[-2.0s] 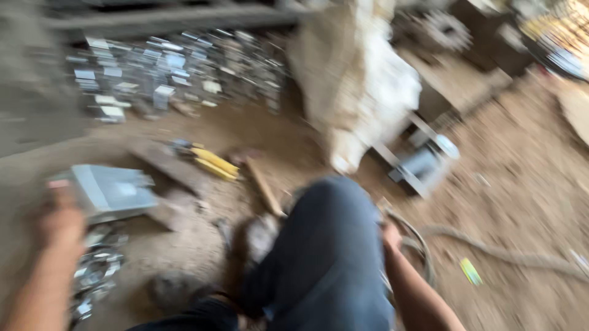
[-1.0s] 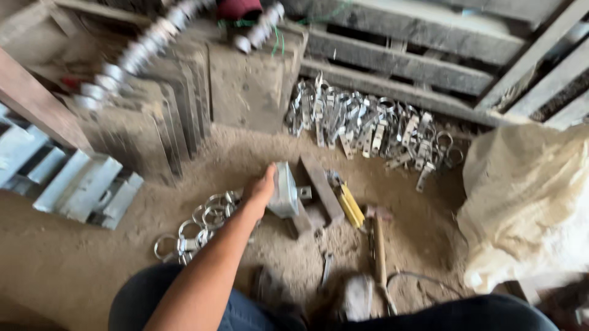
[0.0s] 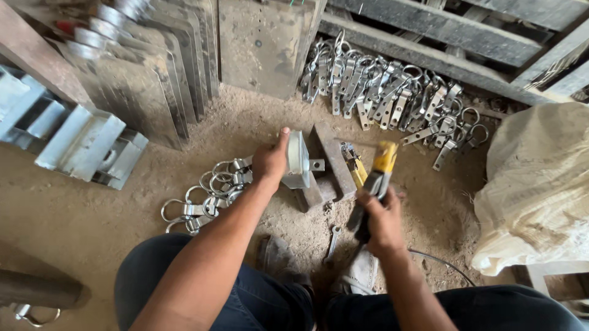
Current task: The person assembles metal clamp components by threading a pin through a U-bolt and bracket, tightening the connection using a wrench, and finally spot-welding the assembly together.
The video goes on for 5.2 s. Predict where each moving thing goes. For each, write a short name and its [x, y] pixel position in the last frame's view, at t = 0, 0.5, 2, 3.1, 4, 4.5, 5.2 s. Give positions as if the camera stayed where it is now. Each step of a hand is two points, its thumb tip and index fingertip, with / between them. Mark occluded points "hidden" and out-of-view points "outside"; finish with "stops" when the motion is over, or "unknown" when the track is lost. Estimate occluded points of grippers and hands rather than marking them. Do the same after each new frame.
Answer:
yellow and black electrode holder: [375, 184] [349, 196] [339, 194] stops
right hand: [360, 193]/[368, 182] [328, 209]/[343, 199] [323, 210]/[339, 201] stops

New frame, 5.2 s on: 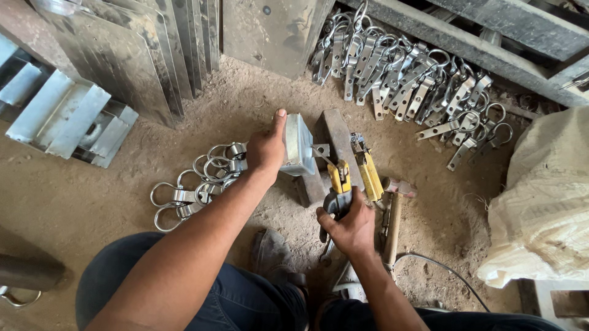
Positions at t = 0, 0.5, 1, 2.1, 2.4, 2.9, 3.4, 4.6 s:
yellow and black electrode holder: [339, 193] [337, 195] [351, 192] [342, 193] stops

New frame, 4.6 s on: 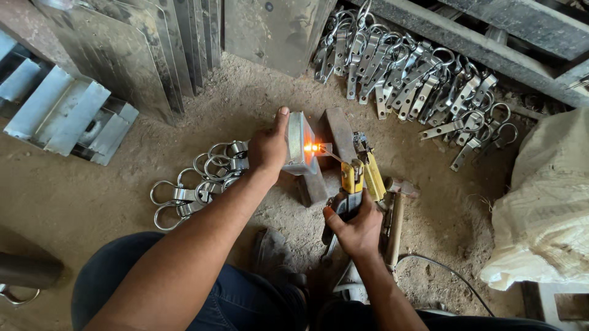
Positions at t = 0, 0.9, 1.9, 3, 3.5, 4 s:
galvanized metal bracket with tab: [299, 143] [298, 146] [292, 145] [290, 143] [297, 145] [285, 159]
yellow and black electrode holder: [349, 193] [345, 194] [367, 187] [369, 183] [383, 178] [374, 180]
left hand: [285, 110]/[284, 142] [285, 110]/[275, 139] [267, 110]/[273, 144] [265, 110]/[268, 144] [257, 112]/[265, 130] [240, 135]/[249, 149]
right hand: [326, 208]/[346, 194] [324, 213]/[343, 195] [338, 198]/[356, 188] [340, 194]/[358, 183] [352, 187]/[367, 182] [348, 188]/[361, 183]

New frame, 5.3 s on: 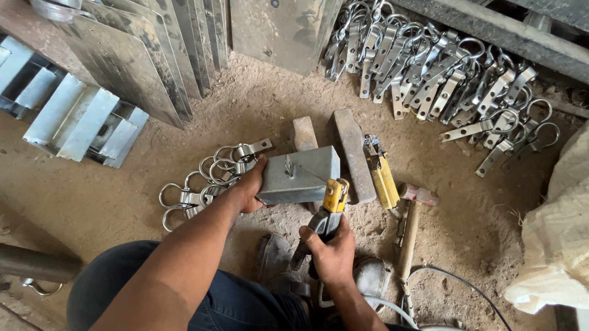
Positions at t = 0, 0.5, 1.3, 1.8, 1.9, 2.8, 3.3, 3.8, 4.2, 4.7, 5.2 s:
yellow and black electrode holder: [329, 212] [329, 212] [329, 212] [335, 211] [332, 212] [327, 215] [325, 219] [327, 219] [347, 210] stops
right hand: [303, 229]/[318, 218] [303, 229]/[317, 218] [302, 231]/[317, 217] [307, 228]/[324, 215] [306, 229]/[322, 215] [303, 234]/[318, 221] [300, 237]/[316, 219] [303, 238]/[319, 217] [319, 228]/[335, 215] stops

